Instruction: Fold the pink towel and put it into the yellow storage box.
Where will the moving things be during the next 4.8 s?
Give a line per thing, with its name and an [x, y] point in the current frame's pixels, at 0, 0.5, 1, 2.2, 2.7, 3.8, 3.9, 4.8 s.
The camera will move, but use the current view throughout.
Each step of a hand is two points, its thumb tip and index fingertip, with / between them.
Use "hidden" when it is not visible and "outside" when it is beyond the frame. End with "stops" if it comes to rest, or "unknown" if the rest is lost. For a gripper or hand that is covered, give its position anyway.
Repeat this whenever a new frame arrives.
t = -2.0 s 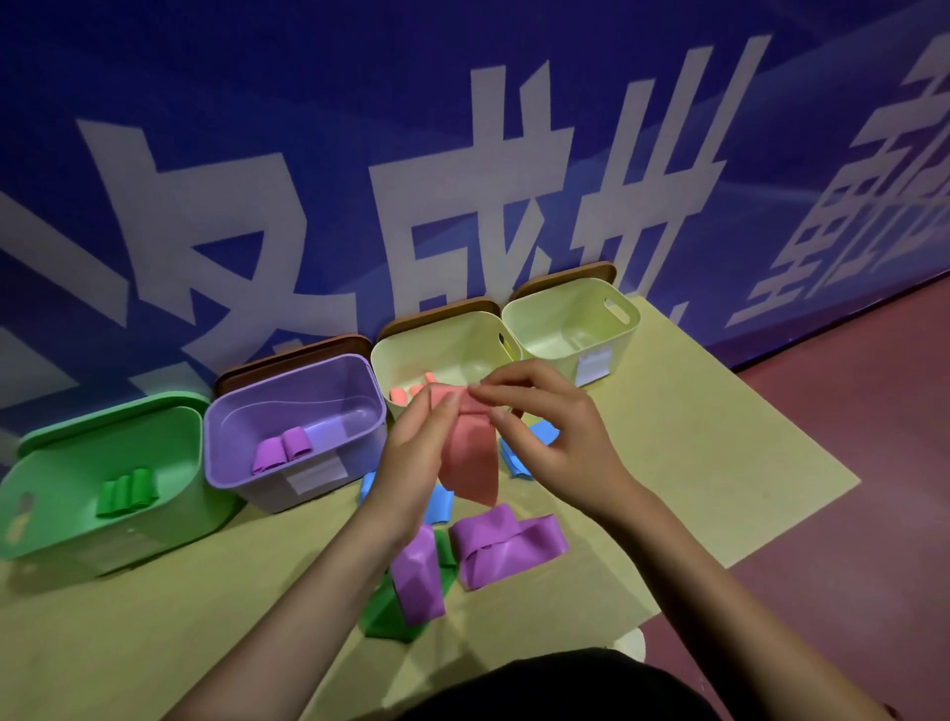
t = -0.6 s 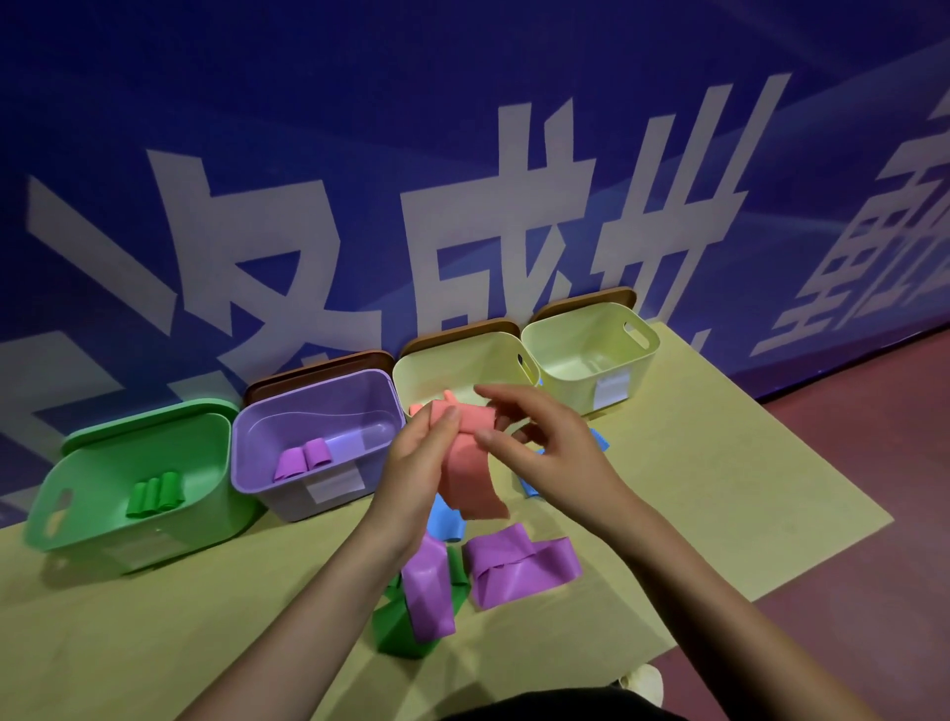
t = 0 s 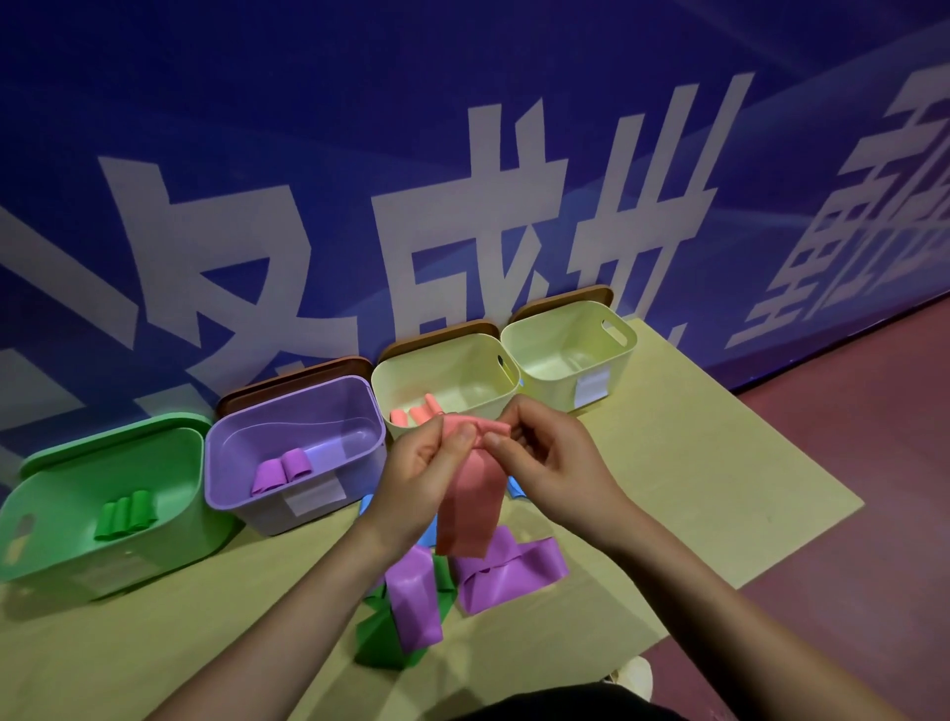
pink towel: [472, 479] [483, 475] [484, 462] [493, 473] [496, 485] [487, 478] [488, 484] [482, 468]
left hand: [470, 425]/[501, 425] [471, 414]/[498, 416] [476, 413]/[498, 419] [473, 440]/[483, 432] [488, 423]/[507, 442] [476, 455]/[491, 453] stops
right hand: [482, 434]/[500, 449] [514, 432]/[476, 403] [491, 426]/[482, 418] [516, 451]/[488, 409] [504, 455]/[504, 448] [490, 462]/[500, 459] [485, 460]/[497, 460] [493, 455]/[477, 443]

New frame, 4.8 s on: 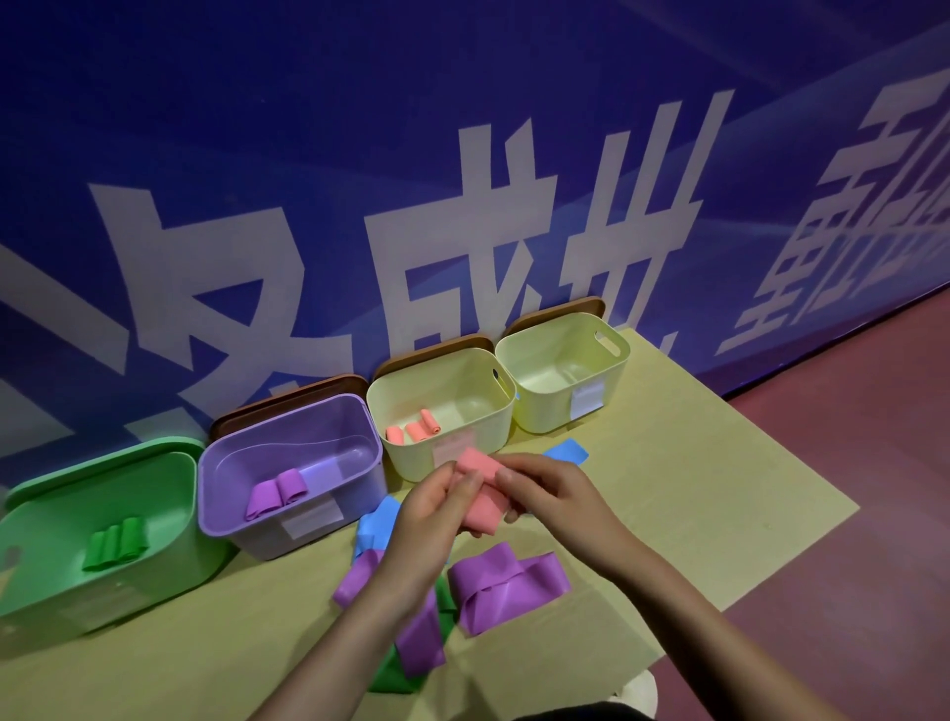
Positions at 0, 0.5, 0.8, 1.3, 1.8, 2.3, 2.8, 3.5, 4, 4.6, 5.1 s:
pink towel: [482, 488] [489, 480] [479, 471] [485, 471] [471, 461] [466, 453] [456, 392] [452, 404] [454, 387] [451, 371] [444, 364]
rolled pink towel: [423, 427] [423, 427] [423, 427] [423, 427] [423, 427] [423, 427] [423, 427] [426, 412] [434, 412] [433, 382] [422, 387]
left hand: [477, 473]/[494, 475] [479, 474]/[491, 486] [465, 462]/[487, 473] [467, 475]/[491, 471] [456, 454]/[472, 447] [456, 451]/[469, 449] [447, 402]/[457, 391] [436, 402]/[438, 420] [425, 402]/[438, 411] [433, 380]/[443, 376] [417, 386]/[424, 379]
right hand: [493, 474]/[477, 462] [499, 476]/[478, 455] [500, 475]/[475, 454] [498, 471]/[498, 471] [481, 470]/[477, 443] [470, 462]/[468, 448] [460, 401]/[459, 389] [452, 394]/[463, 411] [453, 395]/[458, 391] [451, 381]/[451, 381] [444, 372]/[446, 368]

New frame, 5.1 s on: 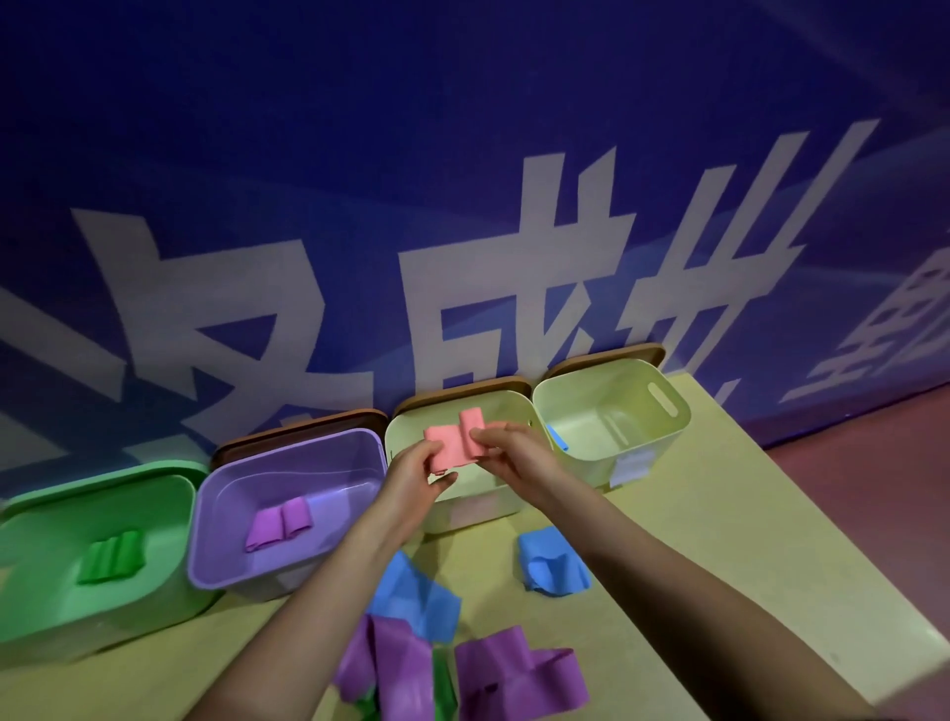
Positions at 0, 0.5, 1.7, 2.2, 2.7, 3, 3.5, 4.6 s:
pink towel: [473, 433] [492, 449] [475, 449] [453, 459] stops
rolled pink towel: [445, 446] [469, 461] [435, 452] [425, 444] [427, 445] [431, 439] [443, 438] [434, 458]
left hand: [439, 446]/[449, 442] [469, 462]/[483, 452] [434, 449]/[436, 464] [423, 448]/[433, 458] [427, 445]/[432, 455] [428, 443]/[434, 448] [436, 439]/[449, 437] [374, 437]/[388, 424]
right hand: [473, 436]/[476, 435] [491, 457]/[491, 455] [472, 450]/[481, 450] [454, 458]/[465, 462] [446, 452]/[457, 471] [466, 431]/[461, 433] [458, 441]/[456, 456] [441, 460]/[436, 469]

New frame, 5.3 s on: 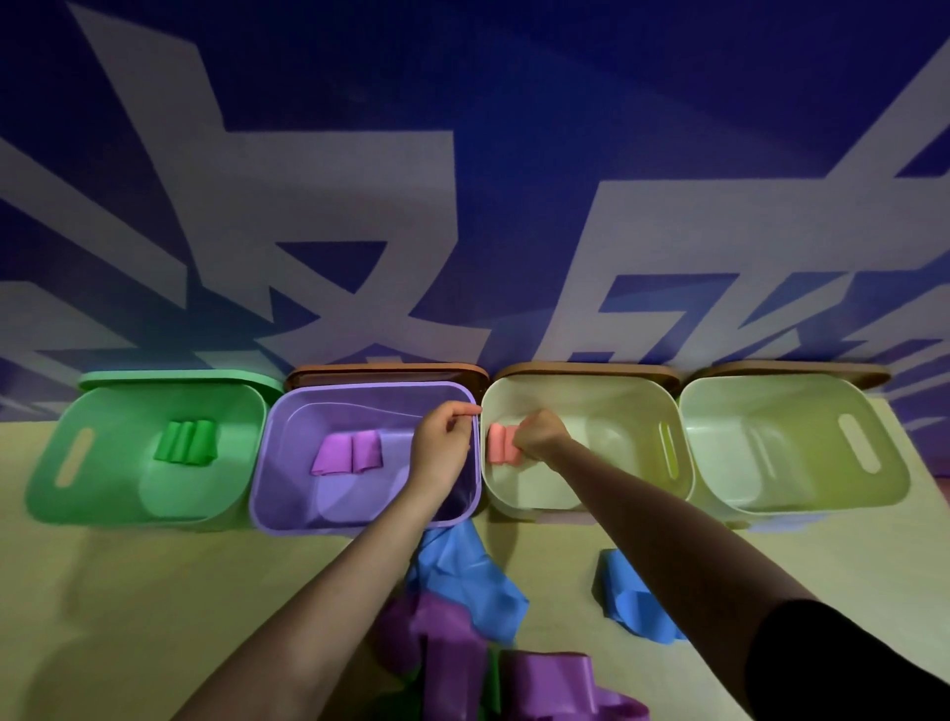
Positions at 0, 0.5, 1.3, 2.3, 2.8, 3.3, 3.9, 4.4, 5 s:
left hand: [461, 418]/[481, 411] [459, 421]/[481, 412] [461, 423]/[483, 413] [461, 427]/[482, 417] [461, 425]/[482, 417] [463, 425]/[481, 418] [463, 424]/[481, 418] [462, 425]/[481, 419] [463, 438]/[481, 430]
right hand: [519, 435]/[521, 446] [526, 430]/[527, 429] [575, 423]/[569, 436] [541, 423]/[551, 436] [542, 424]/[542, 447] [542, 426]/[547, 443] [530, 442]/[537, 450] [535, 429]/[546, 449] [551, 436]/[557, 450]

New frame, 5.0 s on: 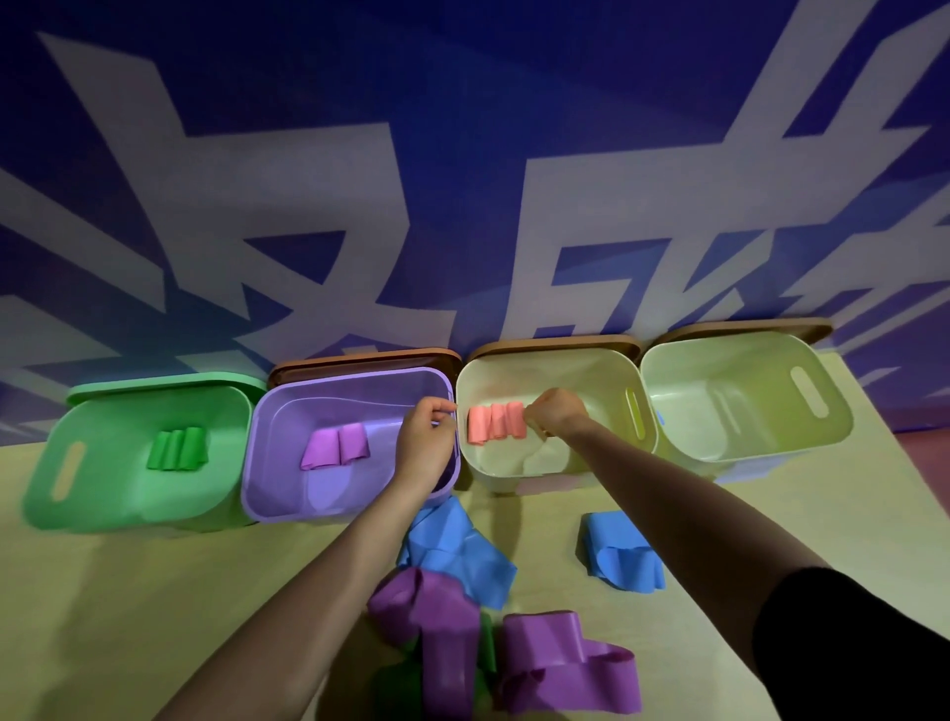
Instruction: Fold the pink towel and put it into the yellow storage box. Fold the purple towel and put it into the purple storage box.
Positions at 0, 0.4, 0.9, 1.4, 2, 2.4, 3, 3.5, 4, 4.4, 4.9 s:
purple towel: [564, 666] [564, 666] [564, 666] [547, 649] [551, 641] [565, 623] [615, 647] outside [490, 688] [496, 691] [532, 671]
left hand: [442, 418]/[457, 408] [441, 453]/[459, 441] [480, 629]/[482, 632] [520, 652]/[510, 608] [540, 609]/[552, 621] [567, 617]/[605, 594] outside [623, 708]/[628, 689] [525, 614]/[550, 657] [472, 601]/[493, 617] [463, 572]/[481, 600]
right hand: [528, 413]/[534, 425] [556, 414]/[556, 423] [552, 645]/[555, 646] [542, 695]/[546, 675] [582, 591]/[569, 616] [622, 551]/[565, 547] [719, 580]/[730, 589] [737, 603]/[748, 642] [536, 707]/[493, 621] [543, 648]/[482, 561] [508, 633]/[485, 557]

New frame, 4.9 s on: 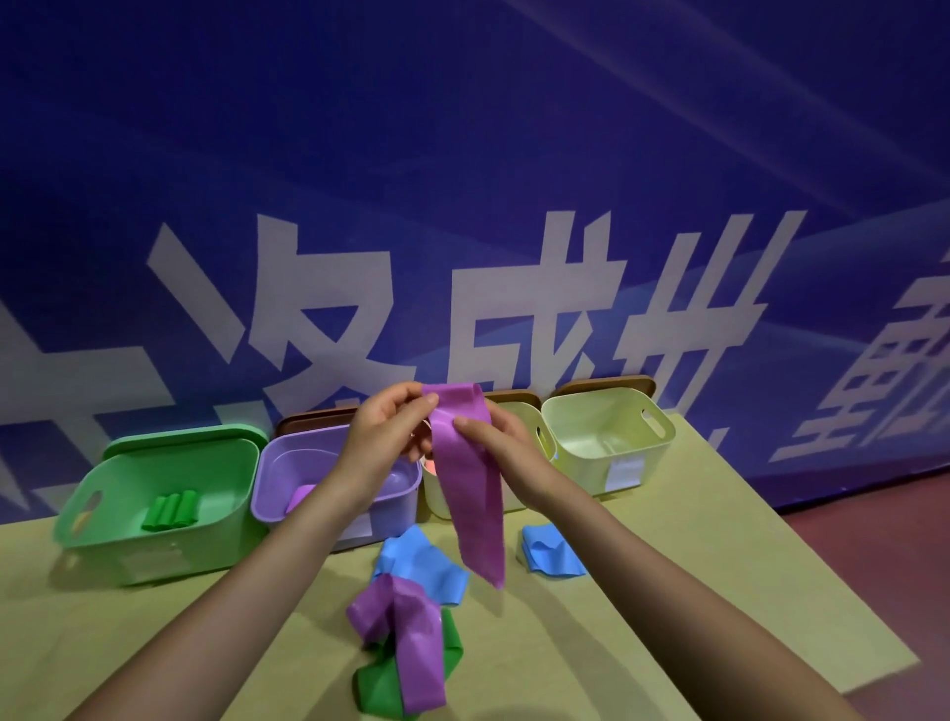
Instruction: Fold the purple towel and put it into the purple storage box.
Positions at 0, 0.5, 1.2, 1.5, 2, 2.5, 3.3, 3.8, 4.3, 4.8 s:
purple towel: [469, 476] [452, 458] [475, 489] [484, 515] [418, 472] [418, 476] [470, 514] [460, 544] [472, 523] [488, 513]
left hand: [431, 397]/[440, 402] [418, 385]/[422, 400] [448, 429]/[470, 415] [435, 448]/[450, 453] [318, 387]/[330, 390] [333, 395]/[358, 393] [457, 451]/[481, 457] [455, 453]/[483, 457] [462, 459]/[484, 466] [457, 442]/[496, 453]
right hand: [453, 421]/[441, 413] [458, 432]/[454, 441] [464, 444]/[478, 474] [461, 443]/[479, 476] [477, 518]/[493, 536] [505, 542]/[522, 567] [487, 441]/[478, 434] [503, 464]/[479, 449] [488, 455]/[479, 446] [504, 436]/[490, 438]

